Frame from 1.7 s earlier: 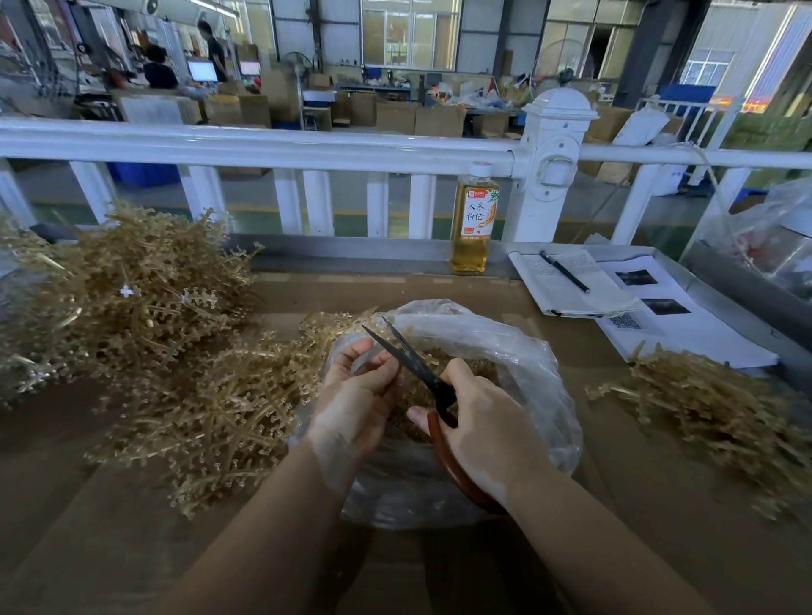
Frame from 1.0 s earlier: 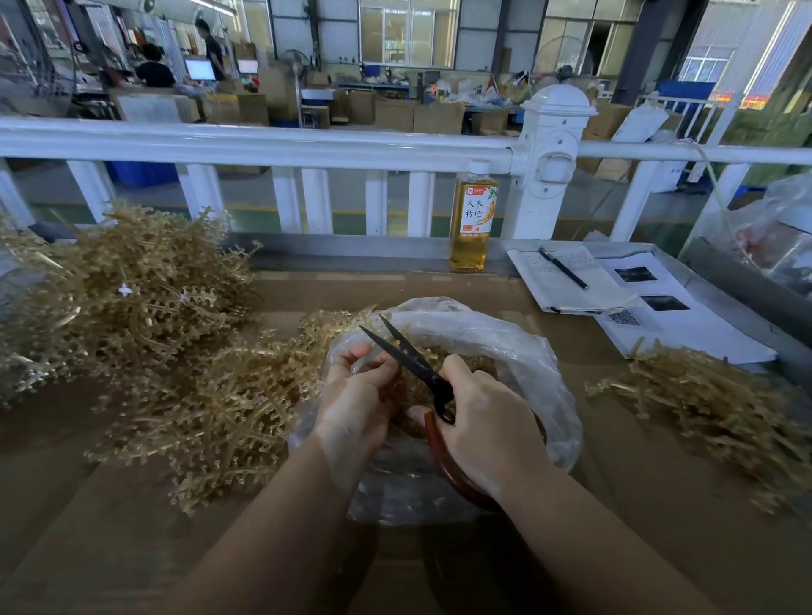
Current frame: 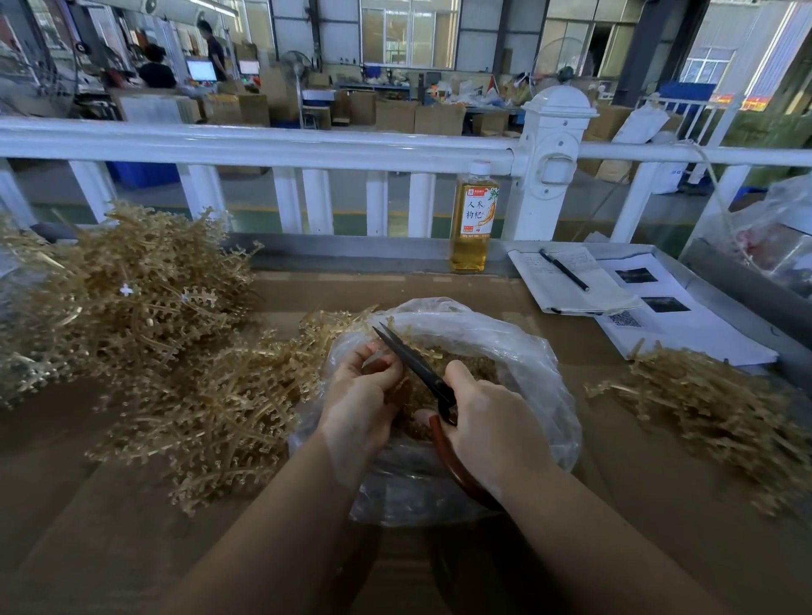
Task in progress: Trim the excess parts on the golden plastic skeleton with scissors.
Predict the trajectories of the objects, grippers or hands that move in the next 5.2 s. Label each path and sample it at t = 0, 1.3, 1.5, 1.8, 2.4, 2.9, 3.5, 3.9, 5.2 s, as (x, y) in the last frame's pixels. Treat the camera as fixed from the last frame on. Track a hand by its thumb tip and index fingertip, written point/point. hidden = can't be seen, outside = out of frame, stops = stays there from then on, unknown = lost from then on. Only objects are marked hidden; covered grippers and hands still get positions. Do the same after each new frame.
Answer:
scissors with red-brown handles: (444, 396) (449, 395) (447, 393) (444, 389) (442, 389) (440, 388) (444, 392) (443, 392) (474, 362)
golden plastic skeleton sprig: (400, 355) (405, 371) (403, 370) (406, 369) (404, 371) (405, 373) (409, 375) (411, 375) (419, 366)
left hand: (404, 365)/(398, 340) (397, 354)/(400, 346) (394, 350)/(400, 341) (397, 350)/(406, 342) (395, 354)/(404, 347) (401, 353)/(409, 345) (405, 357)/(411, 350) (405, 358)/(411, 351) (403, 355)/(402, 356)
right hand: (414, 402)/(439, 384) (411, 405)/(443, 394) (411, 402)/(445, 395) (408, 394)/(440, 387) (411, 396)/(437, 383) (407, 393)/(435, 379) (419, 393)/(438, 383) (416, 391)/(439, 383) (456, 359)/(460, 348)

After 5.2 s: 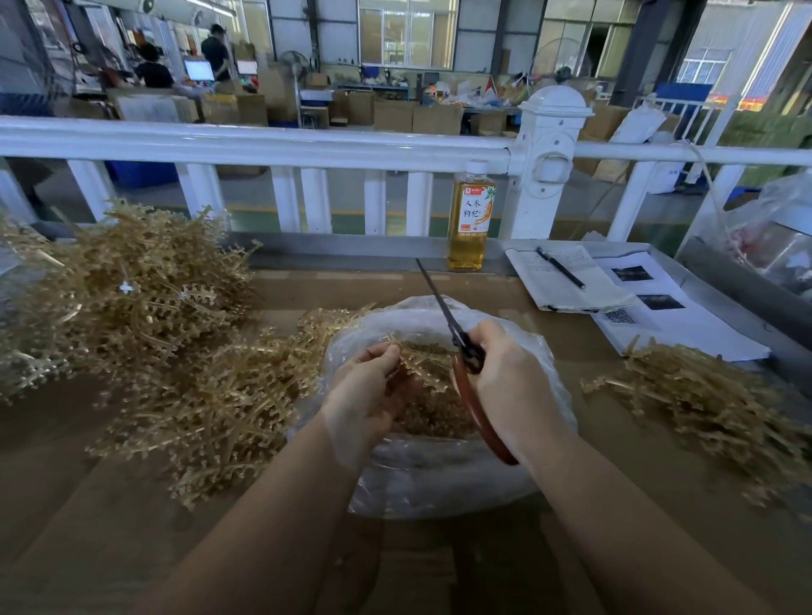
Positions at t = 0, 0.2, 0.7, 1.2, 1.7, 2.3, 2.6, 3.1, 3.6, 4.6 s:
scissors with red-brown handles: (471, 358) (457, 348) (485, 331) (484, 346) (485, 347) (477, 348) (467, 352) (462, 363) (457, 383) (452, 390)
golden plastic skeleton sprig: (416, 361) (420, 348) (433, 323) (430, 341) (433, 346) (424, 350) (415, 349) (404, 335) (392, 334) (378, 338)
left hand: (400, 351)/(400, 352) (418, 346)/(416, 345) (430, 338)/(413, 334) (453, 350)/(435, 349) (423, 361)/(420, 348) (426, 369)/(427, 366) (454, 363)/(449, 365) (438, 356)/(423, 350) (412, 359)/(404, 342) (403, 354)/(388, 340)
right hand: (453, 354)/(456, 344) (418, 350)/(436, 330) (460, 347)/(463, 314) (455, 362)/(458, 330) (458, 370)/(463, 337) (449, 359)/(458, 334) (441, 360)/(446, 344) (423, 362)/(443, 360) (420, 381)/(448, 380) (412, 414)/(443, 392)

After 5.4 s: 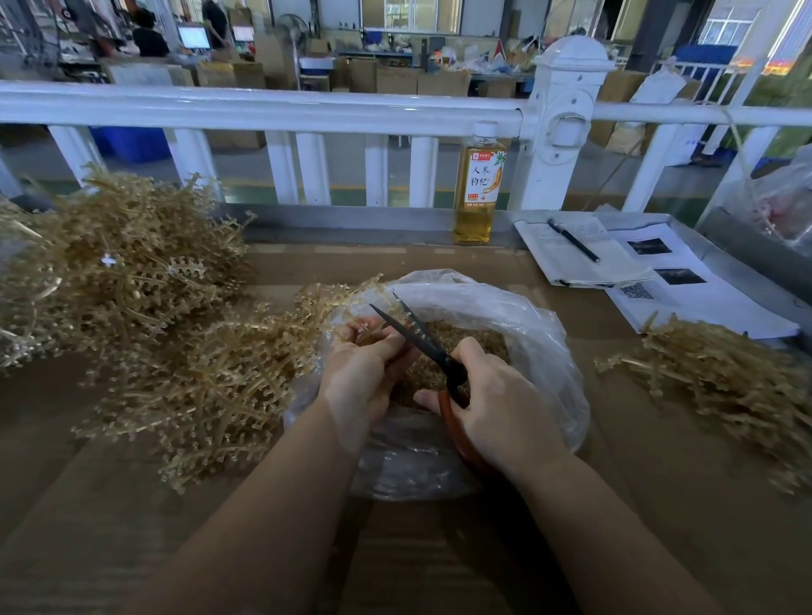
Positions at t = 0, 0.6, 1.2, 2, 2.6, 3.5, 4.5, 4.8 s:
golden plastic skeleton sprig: (374, 317) (377, 317) (380, 320) (387, 325) stops
left hand: (404, 338)/(385, 319) (410, 332)/(394, 320) (410, 331)/(403, 322) (412, 332)/(393, 337) (407, 322)/(405, 323) (418, 340)/(395, 341) (423, 344)/(411, 331) (420, 344)/(404, 340)
right hand: (413, 393)/(452, 374) (420, 380)/(452, 365) (423, 377)/(453, 363) (417, 377)/(454, 363) (421, 377)/(453, 366) (420, 371)/(453, 363) stops

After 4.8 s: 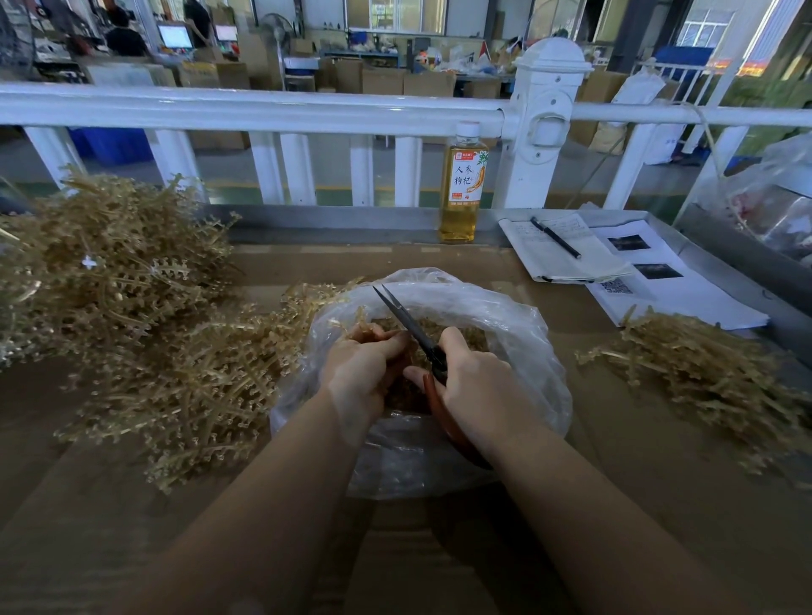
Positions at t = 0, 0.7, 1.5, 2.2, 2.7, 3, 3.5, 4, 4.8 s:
scissors with red-brown handles: (436, 360) (440, 368) (457, 359) (439, 364) (442, 363) (443, 364) (445, 367) (455, 359) (446, 363)
golden plastic skeleton sprig: (376, 326) (382, 332) (393, 314) (376, 313) (373, 315) (373, 316) (375, 315) (388, 317) (397, 333)
left hand: (406, 341)/(389, 337) (379, 330)/(399, 316) (408, 333)/(405, 322) (391, 326)/(391, 317) (402, 331)/(395, 318) (404, 331)/(397, 323) (406, 332)/(392, 327) (385, 313)/(391, 314) (393, 322)/(390, 326)
right hand: (406, 363)/(437, 355) (404, 382)/(436, 367) (417, 363)/(446, 355) (402, 383)/(434, 356) (407, 372)/(439, 358) (408, 375)/(442, 362) (414, 375)/(442, 358) (419, 369)/(450, 359) (408, 378)/(437, 359)

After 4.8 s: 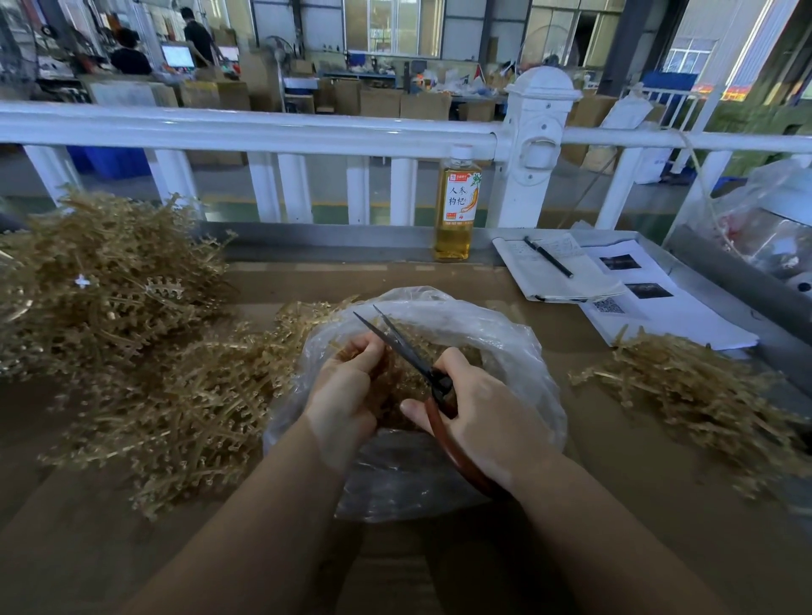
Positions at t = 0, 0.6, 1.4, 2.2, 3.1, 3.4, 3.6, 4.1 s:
golden plastic skeleton sprig: (391, 354) (393, 351) (398, 351) (401, 353) (403, 359) (408, 349) (407, 349) (412, 342)
left hand: (387, 343)/(383, 347) (386, 343)/(382, 347) (396, 345)/(396, 348) (399, 348)/(395, 352) (376, 345)/(402, 340) (390, 348)/(410, 338) (398, 348)/(408, 342) (401, 352)/(410, 347)
right hand: (401, 400)/(430, 381) (398, 398)/(431, 379) (399, 386)/(429, 374) (401, 391)/(433, 381) (413, 382)/(442, 374) stops

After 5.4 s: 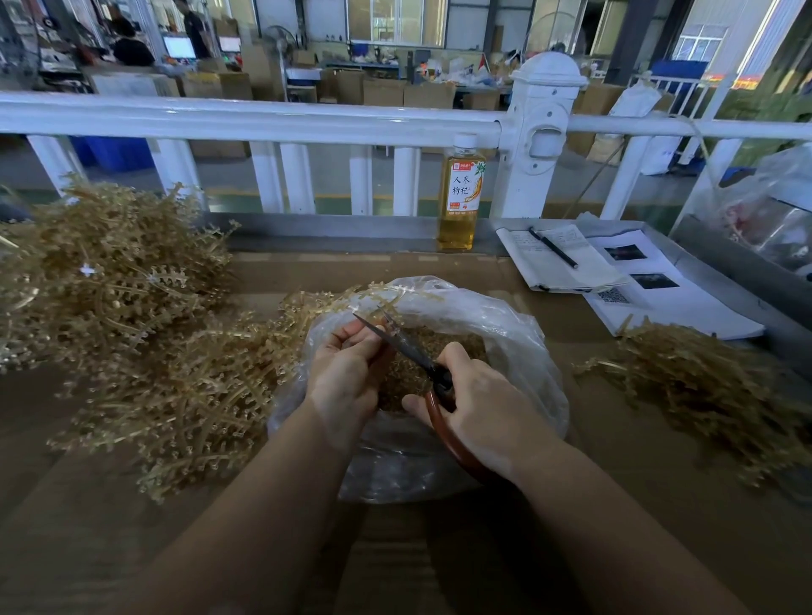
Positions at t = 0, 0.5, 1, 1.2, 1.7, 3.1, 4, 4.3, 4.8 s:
scissors with red-brown handles: (439, 378) (441, 377) (441, 379) (441, 379) (437, 374) (438, 371) (438, 372) (435, 370) (430, 364)
golden plastic skeleton sprig: (384, 320) (383, 317) (381, 318) (380, 316) (386, 321) (403, 329) stops
left hand: (383, 333)/(369, 321) (385, 331)/(368, 325) (387, 337)/(368, 329) (388, 337)/(372, 329) (395, 342)/(382, 332) (390, 327)/(394, 329) (383, 334)/(387, 333) (380, 338)/(386, 333) (389, 336)/(393, 335)
right hand: (401, 396)/(434, 373) (402, 386)/(438, 372) (404, 387)/(435, 367) (403, 387)/(436, 367) (400, 383)/(436, 367) (403, 378)/(434, 366) (401, 385)/(431, 365) (398, 385)/(433, 360) (393, 376)/(432, 361)

